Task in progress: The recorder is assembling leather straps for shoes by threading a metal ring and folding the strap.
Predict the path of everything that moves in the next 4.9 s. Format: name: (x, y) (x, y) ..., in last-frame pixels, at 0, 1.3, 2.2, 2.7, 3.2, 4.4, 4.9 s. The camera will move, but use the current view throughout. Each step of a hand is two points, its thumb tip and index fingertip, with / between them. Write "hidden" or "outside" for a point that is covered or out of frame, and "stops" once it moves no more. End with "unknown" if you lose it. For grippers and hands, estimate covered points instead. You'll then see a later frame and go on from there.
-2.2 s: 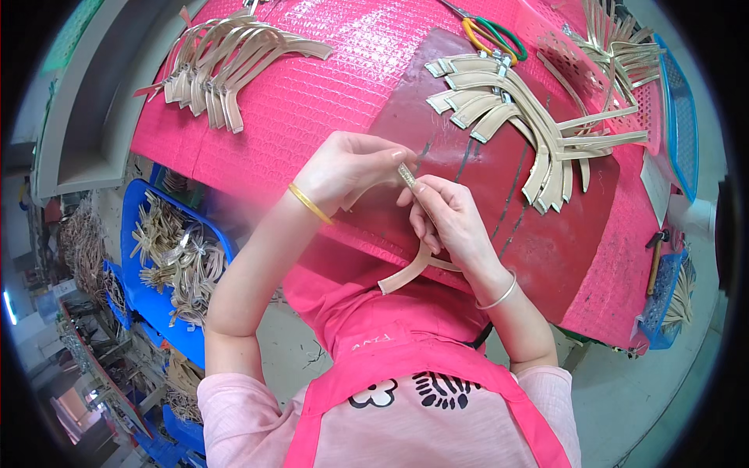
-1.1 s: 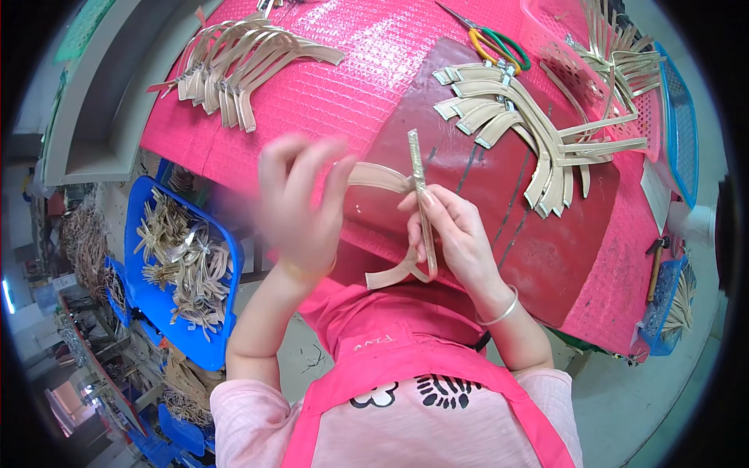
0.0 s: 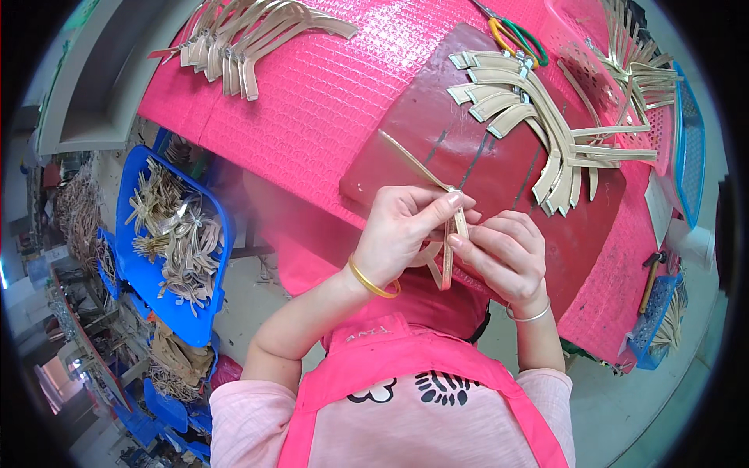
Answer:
beige leather shoe strap with buckle: (448, 222) (419, 192) (405, 185) (386, 182) (320, 18) (282, 45) (282, 45)
beige leather shoe strap with buckle: (559, 129) (559, 129) (559, 129) (559, 129) (559, 128) (451, 208) (443, 205)
left hand: (455, 193)/(470, 206) (413, 202)/(415, 186) (404, 191)/(400, 181) (370, 177)/(383, 150) (387, 39)/(403, 17) (441, 128)/(440, 140) (428, 131)/(439, 134)
right hand: (469, 253)/(458, 235) (450, 204)/(443, 194) (422, 174)/(424, 190) (357, 100)/(361, 113) (566, 161)/(567, 141) (453, 161)/(441, 162) (445, 155)/(429, 166)

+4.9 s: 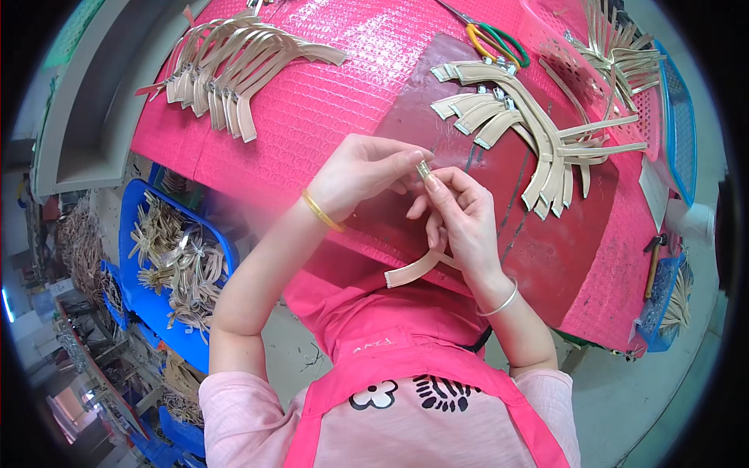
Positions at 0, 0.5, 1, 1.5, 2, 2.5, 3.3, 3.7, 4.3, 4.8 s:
beige leather shoe strap with buckle: (435, 225) (428, 214) (443, 220) (442, 220) (442, 224) (444, 212) (440, 219) (442, 211) (423, 218) (397, 216)
left hand: (415, 153)/(426, 153) (411, 161)/(420, 154) (441, 190)/(451, 197) (441, 187)/(458, 195) (440, 202)/(455, 197) (443, 217)/(459, 225) (439, 223)/(454, 217) (437, 219)/(447, 226) (428, 235)/(433, 218) (395, 211)/(391, 193)
right hand: (434, 175)/(419, 186) (432, 193)/(411, 208) (462, 207)/(461, 204) (467, 254)/(458, 236) (453, 253)/(451, 239) (460, 209)/(462, 203) (453, 213)/(453, 213) (463, 203)/(463, 198) (446, 231)/(447, 218) (427, 207)/(430, 212)

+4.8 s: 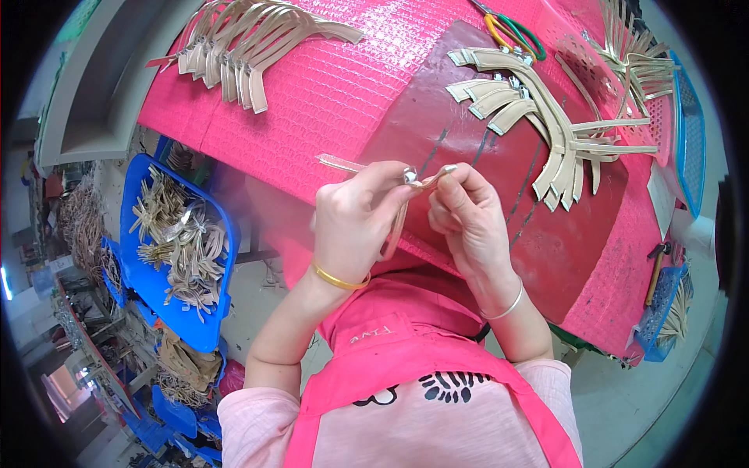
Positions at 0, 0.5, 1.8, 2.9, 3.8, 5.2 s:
beige leather shoe strap with buckle: (406, 193) (407, 194) (292, 56) stops
beige leather shoe strap with buckle: hidden hidden (546, 124) (501, 172) (427, 211) (437, 198)
left hand: (404, 188)/(401, 169) (402, 183)/(397, 170) (514, 76)/(526, 68) (441, 94)/(442, 91) (417, 139)/(428, 145) (386, 168)/(386, 151)
right hand: (437, 184)/(440, 190) (420, 164)/(428, 184) (592, 191)/(599, 179) (592, 233)/(596, 204) (437, 169)/(418, 176) (441, 172)/(420, 170)

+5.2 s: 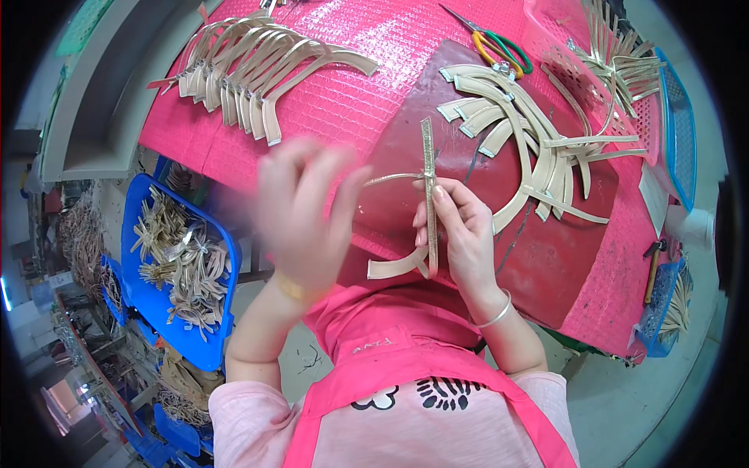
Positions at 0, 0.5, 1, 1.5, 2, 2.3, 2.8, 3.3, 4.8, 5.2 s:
beige leather shoe strap with buckle: (431, 216) (423, 227) (428, 233) (431, 223) (412, 210) (406, 203) (399, 221) (396, 220) (297, 106) (297, 106)
beige leather shoe strap with buckle: (521, 149) (521, 149) (521, 149) (521, 149) (521, 149) (521, 149) (521, 149) (521, 149) (462, 224) (451, 220)
left hand: (381, 192)/(380, 175) (432, 208)/(445, 206) (429, 207)/(447, 210) (432, 233)/(439, 237) (409, 218)/(395, 153) (402, 209)/(407, 181) (401, 206)/(396, 196) (399, 214)/(399, 196) (420, 162)/(413, 170) (423, 152)/(429, 158)
right hand: (433, 191)/(414, 190) (460, 211)/(454, 195) (448, 261)/(449, 253) (450, 207)/(450, 199) (433, 206)/(431, 203) (434, 206)/(434, 206) (419, 193)/(434, 210) (379, 158)/(383, 164) (497, 258)/(497, 246) (441, 176)/(429, 179)

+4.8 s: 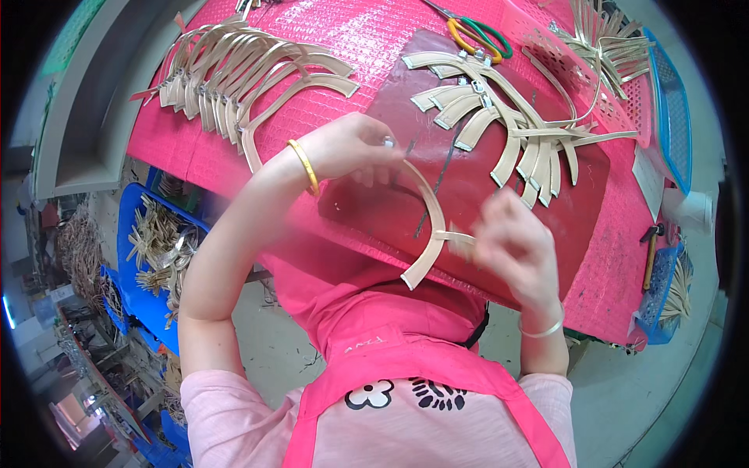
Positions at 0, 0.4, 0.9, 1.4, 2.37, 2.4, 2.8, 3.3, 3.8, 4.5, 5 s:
beige leather shoe strap with buckle: (435, 216) (427, 213) (416, 188) (437, 186) (434, 179) (435, 179) (422, 178) (421, 183) (388, 181) (375, 175) (381, 182)
left hand: (399, 155)/(393, 163) (400, 145)/(408, 151) (401, 146)/(409, 138) (443, 159)/(454, 164) (435, 179)/(442, 175) (435, 183)/(441, 181) (421, 193)/(432, 196) (422, 196)/(432, 200) (389, 197)/(391, 174) (371, 180)/(366, 160) (381, 190)/(378, 180)
right hand: (477, 251)/(477, 238) (418, 168)/(408, 172) (420, 173)/(409, 185) (472, 189)/(479, 163) (460, 192)/(464, 178) (457, 182)/(462, 167) (442, 169)/(442, 159) (435, 173)/(435, 169) (427, 188)/(412, 172) (410, 175)/(399, 177) (404, 161)/(407, 182)

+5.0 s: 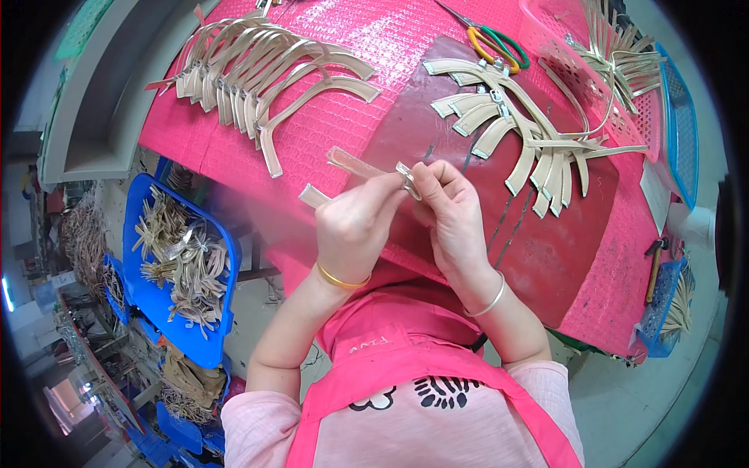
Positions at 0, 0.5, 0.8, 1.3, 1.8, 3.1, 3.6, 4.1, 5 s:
beige leather shoe strap with buckle: (401, 183) (416, 199) (321, 104) (298, 78) (275, 55) stops
beige leather shoe strap with buckle: (527, 140) (527, 140) (527, 140) (527, 140) (514, 159) (414, 245) (406, 245) (406, 232) (414, 221)
bunch of beige buckled shoe straps: (239, 69) (239, 69) (224, 67) (224, 61) (231, 58) stops
left hand: (398, 191)/(395, 181) (396, 201)/(408, 178) (280, 104)/(284, 73) (253, 44)/(230, 10) (480, 107)/(518, 98) (393, 187)/(399, 188) (370, 202)/(381, 172) (387, 173)/(402, 171) (390, 180)/(396, 160)
right hand: (422, 164)/(424, 185) (379, 127)/(384, 141) (423, 99)/(416, 91) (510, 187)/(507, 176) (552, 180)/(554, 168) (415, 214)/(407, 219) (454, 212)/(445, 220) (413, 194)/(404, 198) (406, 190)/(395, 191)

